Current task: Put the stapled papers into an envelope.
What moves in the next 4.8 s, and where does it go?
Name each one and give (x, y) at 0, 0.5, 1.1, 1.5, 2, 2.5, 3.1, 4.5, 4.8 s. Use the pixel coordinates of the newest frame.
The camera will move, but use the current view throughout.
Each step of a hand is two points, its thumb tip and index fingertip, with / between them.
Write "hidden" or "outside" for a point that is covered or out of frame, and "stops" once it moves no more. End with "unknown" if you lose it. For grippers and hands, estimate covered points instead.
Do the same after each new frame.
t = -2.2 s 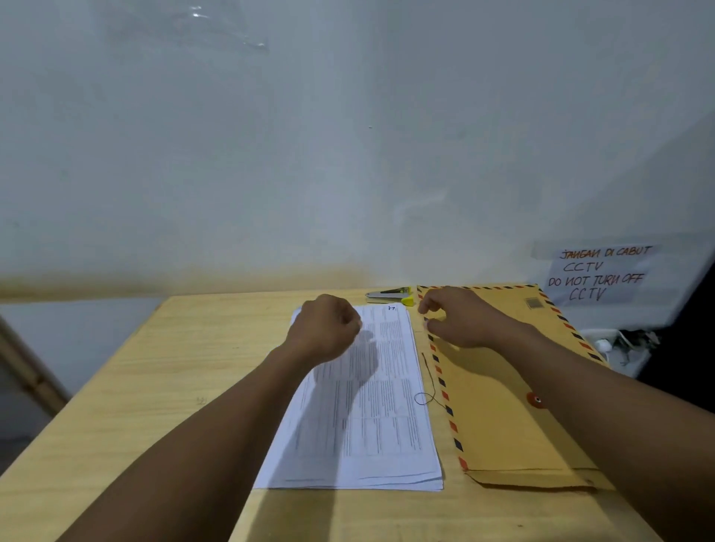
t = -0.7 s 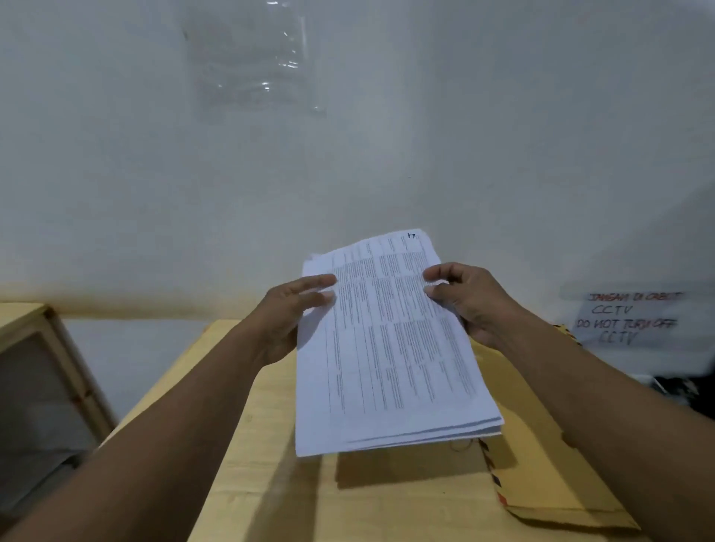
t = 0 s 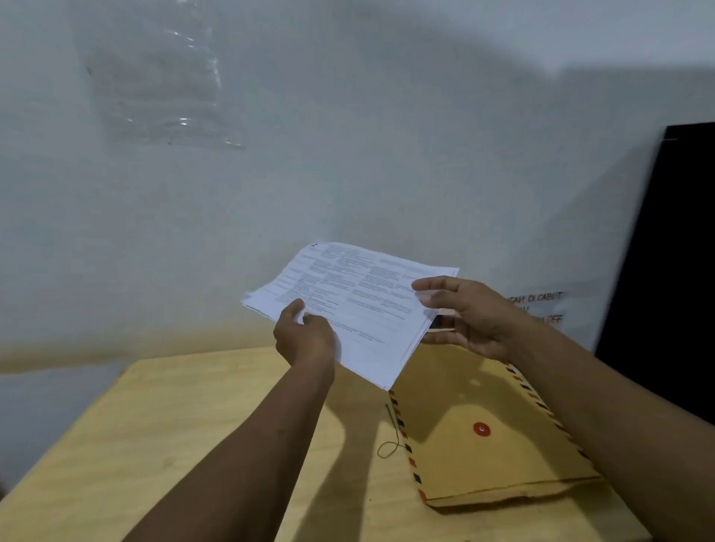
stapled white papers: (355, 304) (422, 307) (535, 411) (624, 484) outside outside outside (518, 504) (506, 484)
brown string-tie envelope: (475, 408) (475, 408) (475, 408) (475, 408) (480, 433) (481, 431) (483, 427) (462, 416) (465, 415)
left hand: (305, 321)/(298, 302) (378, 322)/(350, 312) (437, 470)/(449, 475) (450, 490)/(455, 496) (470, 491)/(447, 478) (464, 470)/(454, 469) (460, 468)/(454, 475) (463, 454)/(459, 456) (469, 454)/(468, 450)
right hand: (420, 303)/(412, 293) (477, 324)/(455, 310) (593, 420)/(580, 404) outside outside outside outside (578, 506)/(561, 490) (560, 487)/(555, 467)

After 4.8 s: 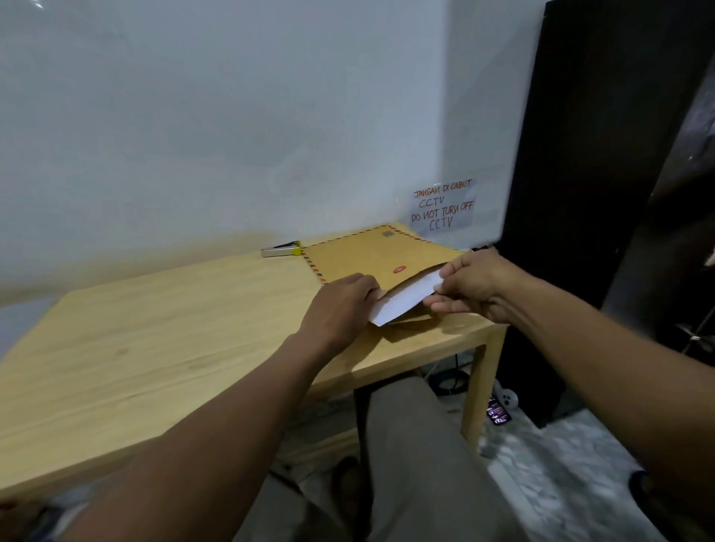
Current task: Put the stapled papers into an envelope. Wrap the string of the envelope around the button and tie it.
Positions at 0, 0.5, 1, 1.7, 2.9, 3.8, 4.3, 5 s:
stapled white papers: (404, 298) (384, 296) (367, 293) hidden hidden hidden hidden hidden
brown string-tie envelope: (374, 260) (368, 258) (366, 254) (349, 258) (354, 269) (356, 284) stops
left hand: (378, 285)/(379, 287) (365, 286)/(364, 289) (339, 273)/(337, 283) (319, 273)/(304, 288) (302, 280)/(290, 294) (339, 326)/(317, 312) (339, 326)/(318, 310) (339, 323)/(328, 289)
right hand: (442, 292)/(439, 279) (423, 287)/(415, 280) (389, 299)/(398, 300) (364, 286)/(359, 281) (338, 247)/(380, 254) (361, 251)/(369, 246) (361, 298)/(358, 293) (361, 289)/(358, 290)

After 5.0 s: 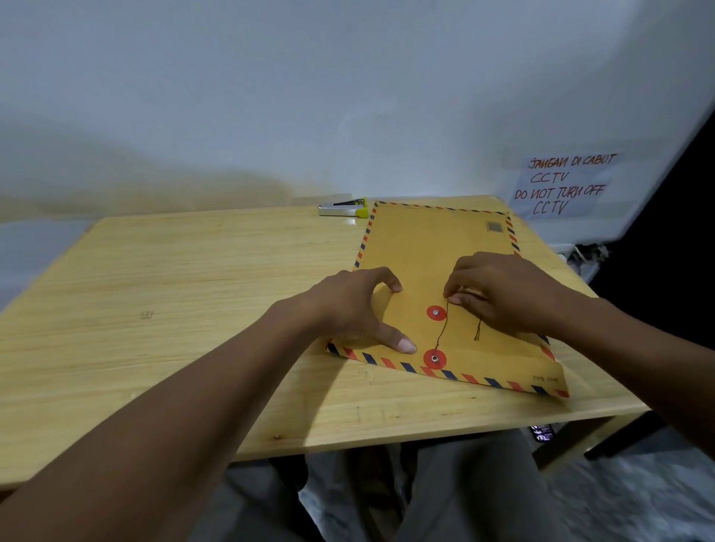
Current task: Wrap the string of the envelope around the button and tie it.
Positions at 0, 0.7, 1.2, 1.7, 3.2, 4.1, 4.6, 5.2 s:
right hand: (449, 296)/(442, 293) (452, 306)/(452, 309) (438, 281)/(441, 287) (454, 298)/(450, 300) (457, 335)/(464, 344) (429, 376)/(426, 371) (433, 376)/(431, 382) (416, 363)/(415, 369)

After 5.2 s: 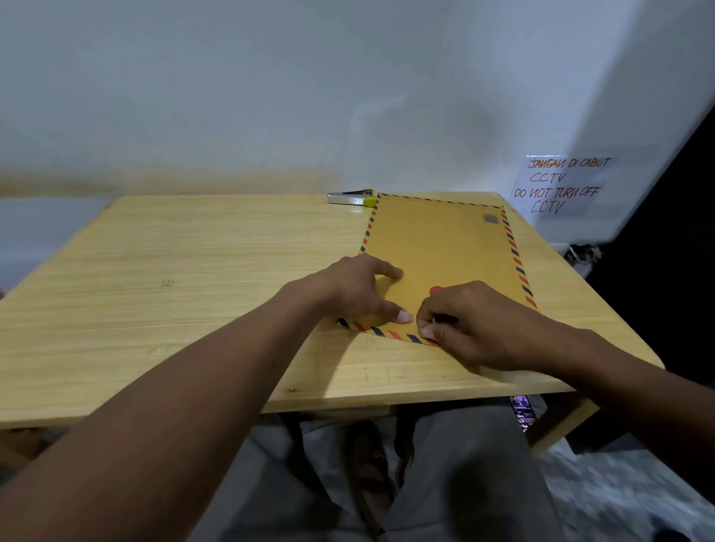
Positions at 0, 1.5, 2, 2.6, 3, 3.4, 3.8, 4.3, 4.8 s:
left hand: (411, 314)/(400, 267) (386, 307)/(395, 274) (397, 307)/(395, 274) (407, 307)/(395, 275) (406, 312)/(395, 274) (413, 305)/(396, 274) (423, 297)/(402, 271) (438, 292)/(401, 286) (447, 294)/(401, 282)
right hand: (420, 330)/(419, 336) (441, 281)/(445, 281) (423, 278)/(428, 278) (434, 279)/(441, 278) (423, 277)/(429, 278) (437, 278)/(444, 278) (423, 273)/(431, 273) (423, 272)/(433, 272) (442, 273)/(450, 273)

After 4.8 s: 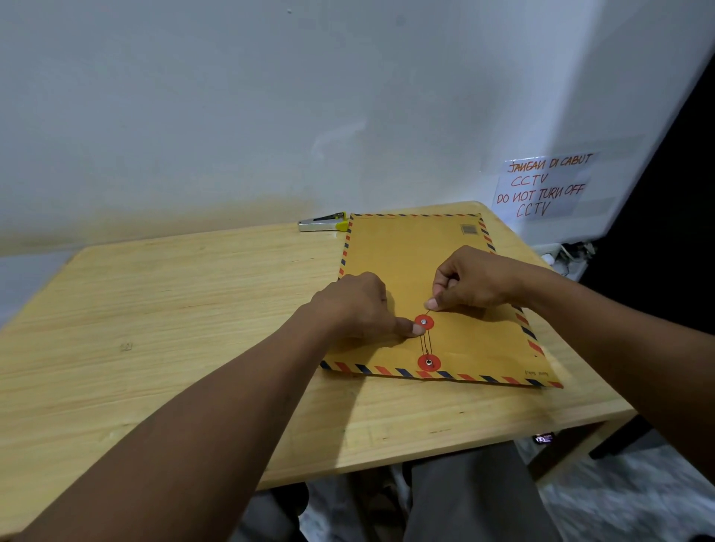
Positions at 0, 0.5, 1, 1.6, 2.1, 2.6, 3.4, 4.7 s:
brown string-tie envelope: (425, 287) (424, 290) (429, 298) (426, 299) (426, 295) (428, 297) (433, 298) (442, 209)
left hand: (431, 328)/(382, 316) (407, 339)/(384, 325) (406, 372)/(387, 332) (400, 369)/(386, 332) (381, 365)/(383, 334) (381, 364)/(382, 335) (379, 350)/(380, 338) (332, 205)/(319, 196)
right hand: (424, 304)/(433, 303) (453, 334)/(453, 347) (441, 372)/(451, 382) (410, 389)/(415, 393) (399, 365)/(397, 367) (428, 347)/(429, 350) (484, 318)/(485, 326) (540, 91)/(523, 85)

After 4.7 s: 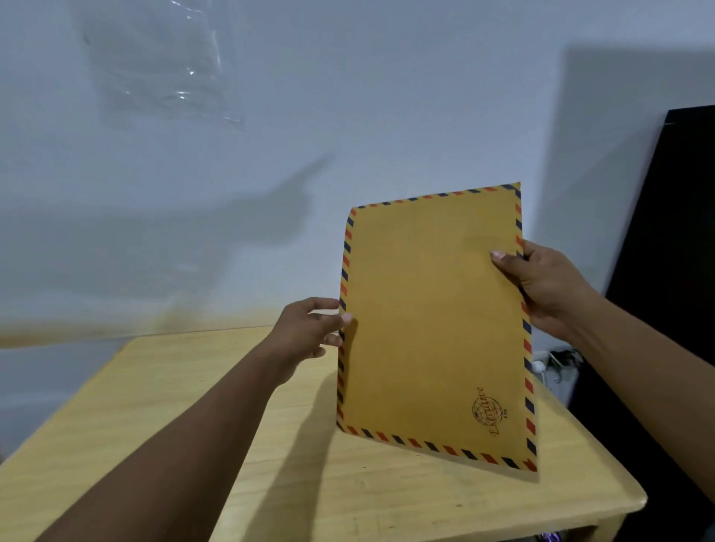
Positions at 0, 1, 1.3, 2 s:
brown string-tie envelope: (433, 324) (422, 404) (420, 400) (363, 401)
silver and yellow stapler: (338, 326) (338, 326) (338, 326) (277, 356)
left hand: (352, 317)/(342, 309) (368, 377)/(336, 369) (347, 339)/(335, 323) (276, 358)/(271, 342)
right hand: (493, 252)/(484, 244) (427, 370)/(423, 348) (405, 364)/(404, 347) (340, 376)/(349, 352)

